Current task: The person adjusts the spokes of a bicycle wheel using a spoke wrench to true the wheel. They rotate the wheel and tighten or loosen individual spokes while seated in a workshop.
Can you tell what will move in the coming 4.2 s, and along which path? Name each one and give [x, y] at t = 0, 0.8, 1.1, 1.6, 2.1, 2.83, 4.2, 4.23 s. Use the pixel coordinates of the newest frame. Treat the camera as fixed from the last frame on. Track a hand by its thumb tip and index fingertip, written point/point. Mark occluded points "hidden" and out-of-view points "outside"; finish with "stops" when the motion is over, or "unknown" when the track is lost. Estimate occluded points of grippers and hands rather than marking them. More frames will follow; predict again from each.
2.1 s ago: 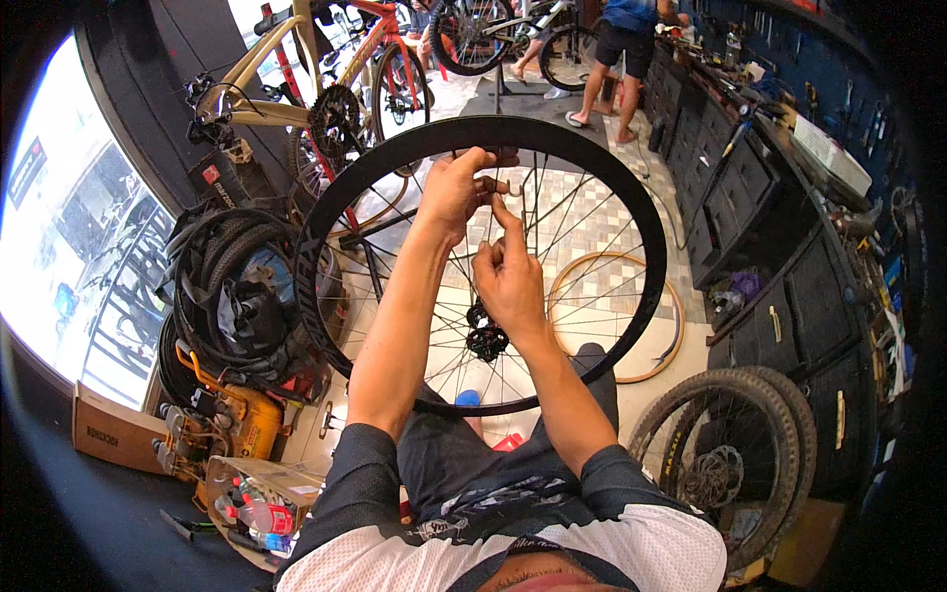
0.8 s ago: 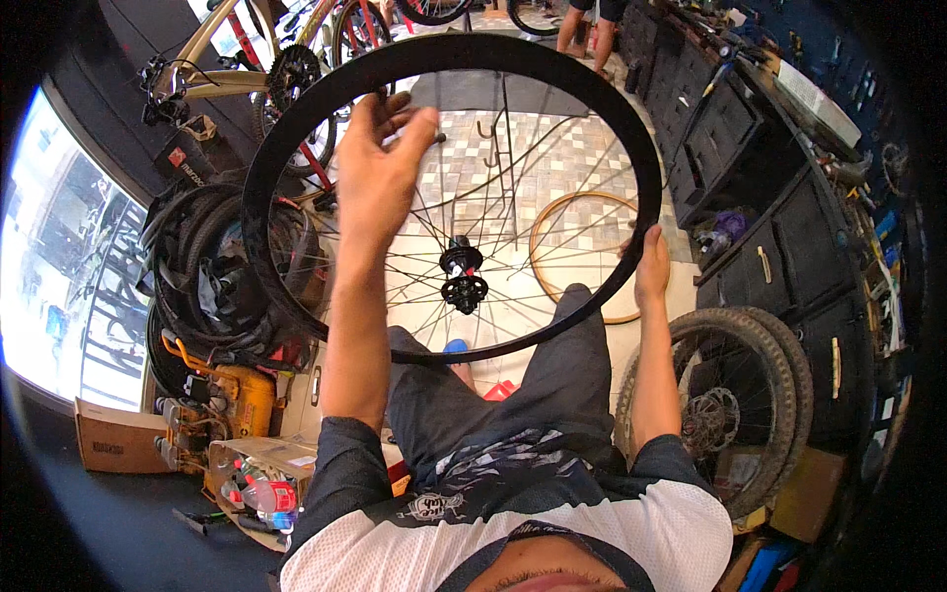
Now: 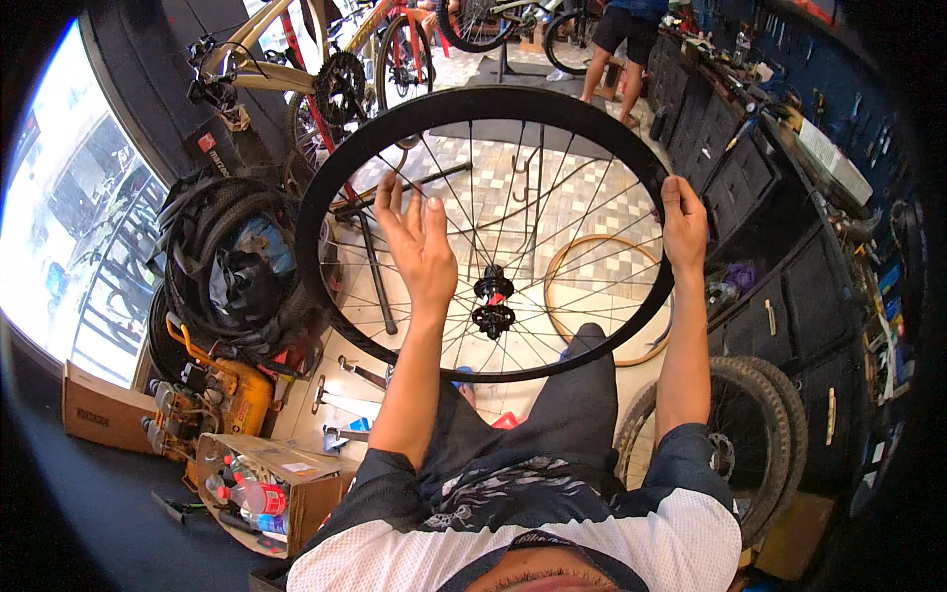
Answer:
thin black spoke: hidden [447, 209] [449, 209] [452, 224] [448, 224] [449, 223] [523, 208] [523, 208]
left hand: [436, 202]/[386, 176] [415, 148]/[432, 143] [419, 142]/[431, 135] [417, 143]/[427, 141] [413, 147]/[425, 142] [415, 150]/[426, 145] [446, 209]/[429, 179] [451, 215]/[423, 184]
right hand: [665, 178]/[657, 186] [468, 245]/[479, 235] [478, 251]/[479, 236] [483, 289]/[508, 266] [471, 249]/[473, 242] [460, 255]/[457, 242] [514, 231]/[528, 219] [513, 229]/[526, 220]

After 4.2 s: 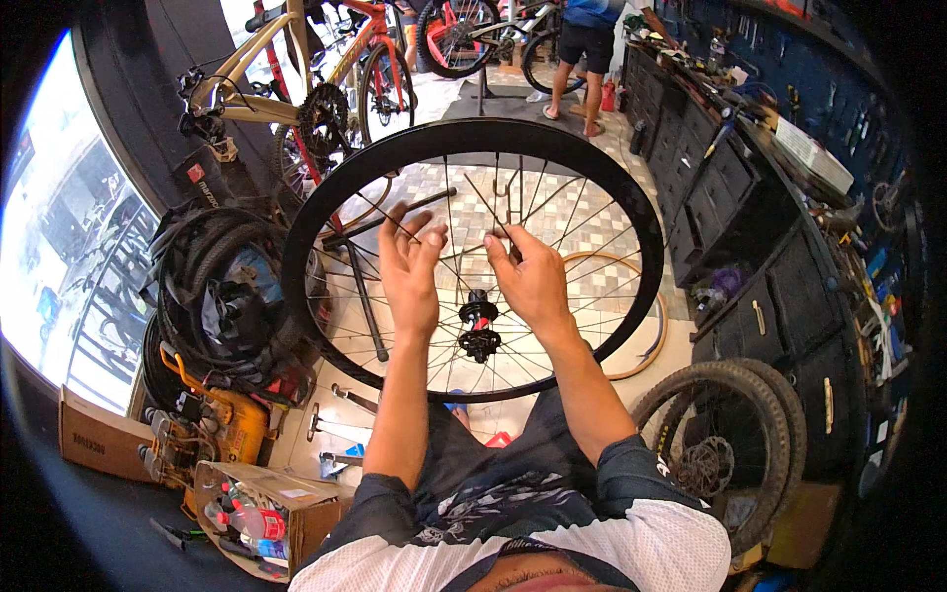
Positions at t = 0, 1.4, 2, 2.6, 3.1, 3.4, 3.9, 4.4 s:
thin black spoke: [500, 223] [529, 234] [525, 235] [529, 236] [525, 251] [682, 256] [674, 177] [665, 166]
left hand: [431, 233]/[404, 205] [491, 153]/[492, 156] [492, 156]/[497, 157] [493, 157]/[498, 160] [493, 156]/[496, 159] [483, 190]/[477, 178] [407, 289]/[400, 275] [437, 296]/[414, 279]
right hand: [492, 244]/[504, 235] [486, 261]/[488, 257] [482, 264]/[485, 260] [485, 267]/[479, 258] [481, 292]/[495, 288] [628, 231]/[616, 228] [642, 170]/[633, 177] [634, 158]/[628, 166]

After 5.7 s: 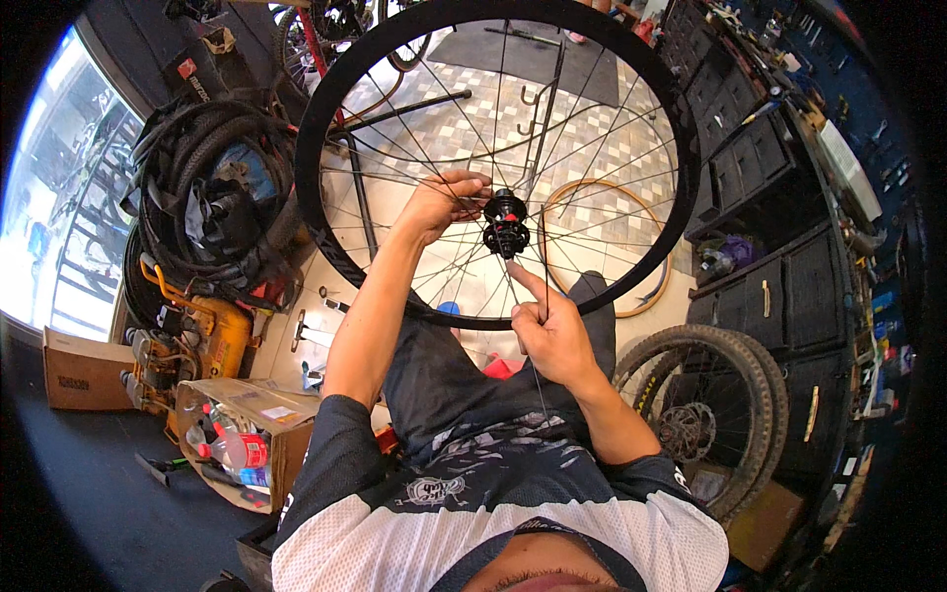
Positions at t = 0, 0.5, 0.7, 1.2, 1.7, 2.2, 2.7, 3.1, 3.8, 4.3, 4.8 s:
thin black spoke: [545, 303] [511, 322] [510, 321] [507, 293] [501, 280] [488, 223] [456, 168] [440, 136] [491, 116] [522, 129] [538, 150]
left hand: [479, 182]/[486, 181] [479, 185]/[485, 184] [478, 185]/[485, 184] [477, 189]/[488, 187] [478, 188]/[489, 184] [474, 193]/[482, 186] [458, 189]/[466, 175] [460, 174]/[469, 161] [456, 178]/[455, 156] [502, 218]/[494, 183] [458, 220]/[459, 218]
right hand: [516, 311]/[509, 268] [500, 300]/[507, 256] [498, 294]/[503, 252] [490, 249]/[501, 239] [505, 337]/[507, 321] [490, 245]/[502, 228] [475, 209]/[489, 191] [451, 164]/[450, 124] [497, 157]/[485, 136] [519, 168]/[511, 152] [824, 220]/[823, 201]

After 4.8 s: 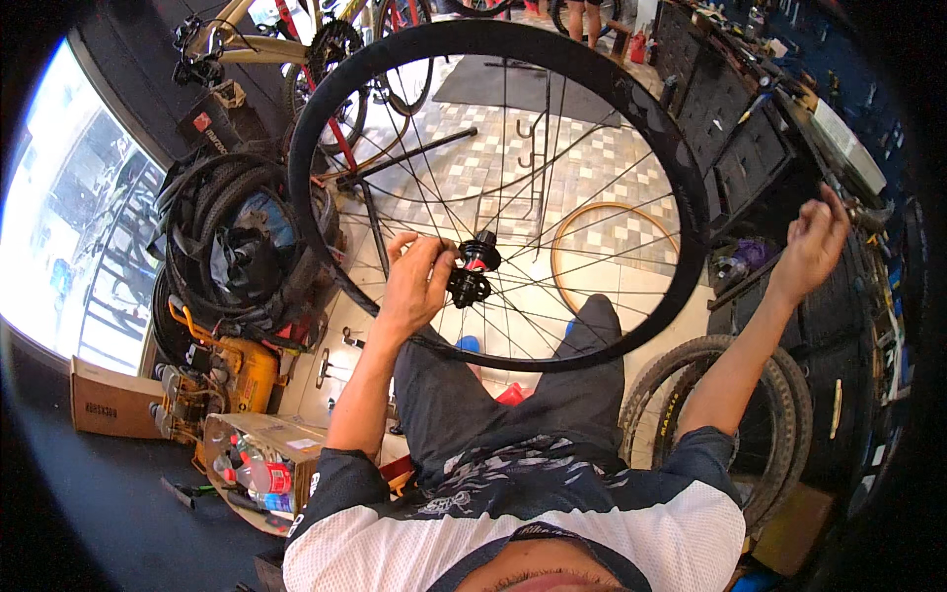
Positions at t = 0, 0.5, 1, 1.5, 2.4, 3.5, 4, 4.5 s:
black spoked bicycle wheel: [485, 237] [487, 248] [489, 250] [493, 251] [462, 221] [487, 220] stops
thin black spoke: [521, 183] [539, 197] [523, 211] [514, 225] hidden [488, 308] [468, 236] [450, 172]
left hand: [452, 255]/[453, 254] [432, 262]/[436, 265] [440, 261]/[446, 261] [447, 263]/[450, 263] [462, 261]/[435, 235] [477, 242]/[477, 219] [475, 247]/[480, 220] [463, 258]/[478, 229]
right hand: [815, 204]/[813, 184] [555, 211]/[542, 207] [518, 234]/[507, 234] [512, 251]/[499, 249] [728, 169]/[736, 148] [493, 366]/[476, 362] [617, 206]/[613, 197] [466, 199]/[464, 185]

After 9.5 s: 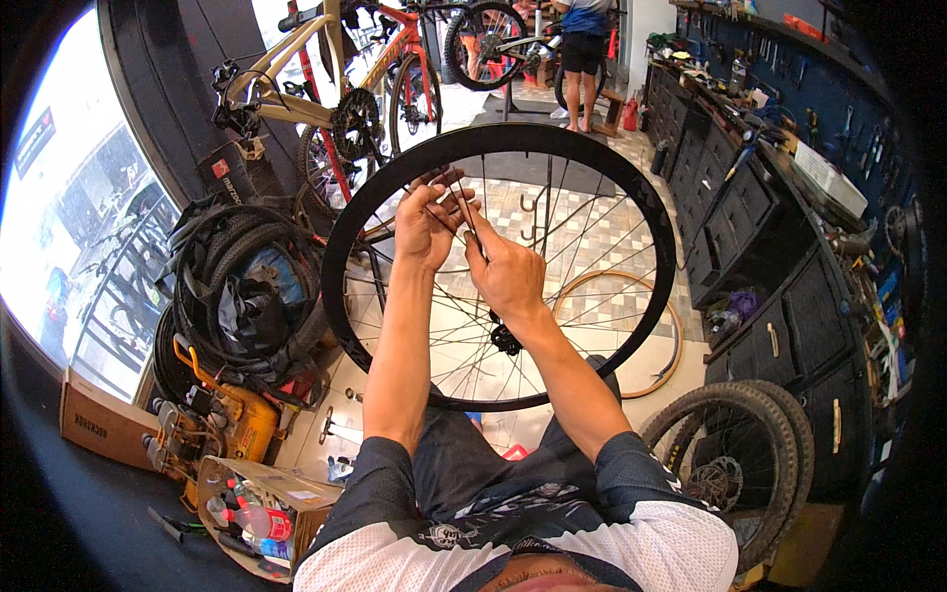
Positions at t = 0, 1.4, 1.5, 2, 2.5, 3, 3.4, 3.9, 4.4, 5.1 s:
left hand: [435, 180]/[446, 171] [525, 151]/[517, 159] [521, 155]/[517, 162] [517, 158]/[515, 160] [521, 163]/[518, 163] [522, 163]/[518, 164] [523, 164]/[517, 163] [525, 159]/[528, 168] stops
right hand: [469, 240]/[467, 205] [509, 263]/[497, 267] [513, 262]/[509, 240] [519, 248]/[525, 211] [525, 253]/[528, 218] [524, 253]/[527, 217] [520, 253]/[527, 216] [517, 249]/[525, 211] stops

